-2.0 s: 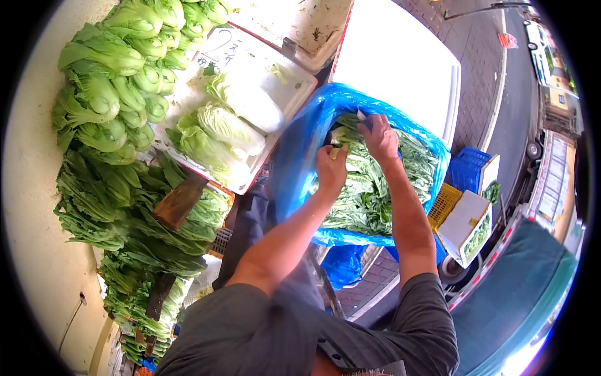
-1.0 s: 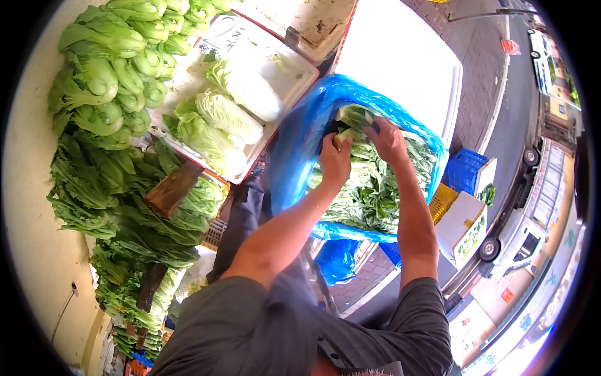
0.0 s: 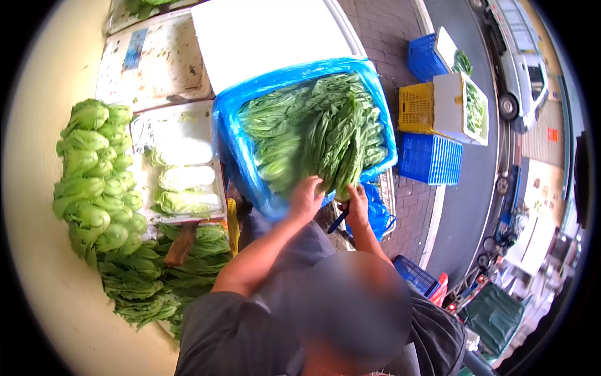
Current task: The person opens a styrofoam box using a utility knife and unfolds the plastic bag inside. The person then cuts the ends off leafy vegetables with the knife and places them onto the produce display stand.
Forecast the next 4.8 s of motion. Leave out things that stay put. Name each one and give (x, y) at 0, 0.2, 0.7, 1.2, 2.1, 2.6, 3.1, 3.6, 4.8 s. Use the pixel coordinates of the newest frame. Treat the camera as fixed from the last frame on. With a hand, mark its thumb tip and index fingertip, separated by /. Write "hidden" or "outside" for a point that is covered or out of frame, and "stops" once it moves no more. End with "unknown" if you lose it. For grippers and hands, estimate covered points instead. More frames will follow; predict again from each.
blue-handled knife: (342, 216) (351, 220) (398, 237) (400, 230) (404, 240) (397, 242) (346, 201) (320, 204) (331, 194)
large broad-leaved lettuce head: (350, 150) (358, 156) (414, 166) (387, 173) (388, 188) (400, 179) (282, 218) (173, 297) (194, 285)
slender long-leaved lettuce head: (327, 150) (334, 158) (334, 158) (334, 158) hidden hidden hidden hidden (316, 157)
left hand: (322, 193)/(320, 179) (330, 188)/(325, 180) (410, 184)/(411, 186) (396, 172)/(397, 177) (399, 188)/(397, 193) (405, 180)/(401, 183) (318, 274)/(303, 230) (189, 292)/(185, 291) (281, 199)/(275, 193)
right hand: (350, 184)/(349, 182) (362, 188)/(359, 183) (419, 217)/(407, 209) (394, 225)/(421, 213) (403, 240)/(413, 228) (424, 234)/(413, 220) (353, 177)/(348, 174) (310, 180)/(302, 167) (321, 186)/(340, 178)

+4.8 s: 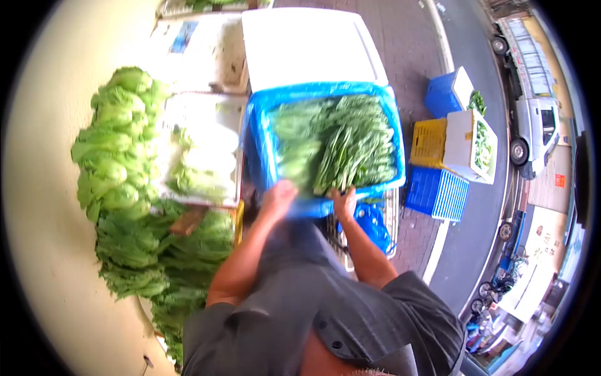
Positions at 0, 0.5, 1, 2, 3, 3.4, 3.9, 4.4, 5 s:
blue-handled knife: (341, 199) (351, 193) (361, 196) (397, 204) (360, 196) (350, 187) (360, 194) (349, 199) (372, 213)
slender long-leaved lettuce head: (332, 162) (344, 153) (340, 152) (389, 168) (240, 178) (171, 279) (178, 254) (178, 254) hidden
leafy green lettuce head: (351, 160) (361, 154) (360, 158) hidden (347, 163) (331, 166) (343, 163) (346, 163) (362, 154)
left hand: (296, 192)/(291, 186) (341, 182)/(324, 183) (329, 163)/(337, 165) (384, 166)/(389, 175) (291, 212)/(280, 198) (207, 270)/(197, 267) (208, 239)/(203, 242) (245, 216)/(240, 209) (371, 169)/(372, 170)
right hand: (333, 190)/(351, 187) (344, 195)/(355, 188) (354, 192)/(365, 187) (391, 205)/(408, 193) (372, 175)/(371, 174) (350, 159)/(345, 153) (355, 180)/(356, 177) (340, 195)/(358, 190) (378, 205)/(382, 195)

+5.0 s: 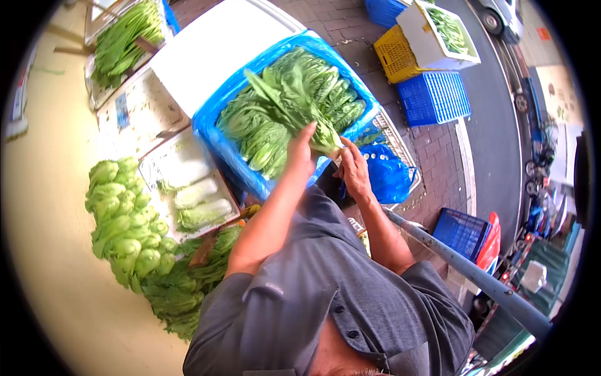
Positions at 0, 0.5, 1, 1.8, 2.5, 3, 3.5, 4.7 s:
blue-handled knife: (340, 162) (355, 158) (365, 158) (340, 194) (309, 162) (298, 151) (250, 143) (337, 145)
leafy green lettuce head: (296, 113) (319, 120) (323, 123) (222, 140) (228, 305) (219, 285) (219, 285) hidden
long pale green lettuce head: hidden hidden hidden hidden hidden (268, 148) (268, 148) (290, 141)
left hand: (310, 122)/(316, 121) (329, 120)/(339, 125) (341, 122)/(346, 127) (238, 148)/(242, 137) (237, 298)/(237, 305) (240, 277)/(237, 284) (231, 247)/(228, 244) (306, 138)/(294, 113)
right hand: (339, 152)/(343, 138) (348, 159)/(368, 137) (366, 160)/(372, 143) (354, 166)/(345, 170) (293, 128)/(294, 133) (288, 157)/(291, 152) (255, 149)/(249, 137) (327, 142)/(325, 129)

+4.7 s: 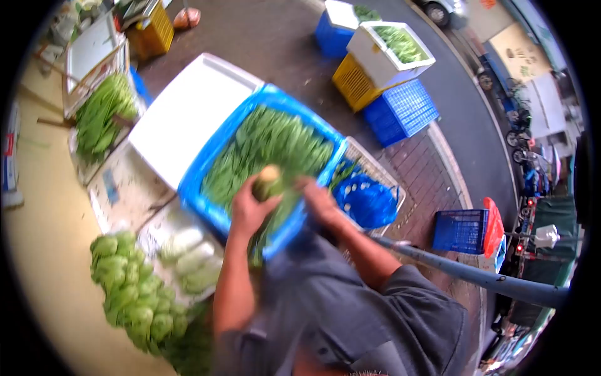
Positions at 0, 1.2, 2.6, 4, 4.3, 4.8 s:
blue-handled knife: (308, 196) (363, 215) (254, 248) (228, 262) (248, 249) (292, 225)
long pale green lettuce head: (266, 202) (322, 201) (190, 276) (190, 290) (188, 295) (245, 371)
left hand: (278, 198)/(264, 177) (337, 212)/(338, 189) (212, 266)/(206, 251) (194, 281)/(196, 262) (193, 286)/(191, 271) (253, 357)/(251, 358)
right hand: (299, 196)/(295, 184) (378, 193)/(363, 194) (245, 251)/(244, 247) (229, 267)/(219, 245) (234, 244)/(227, 231) (266, 213)/(264, 201)

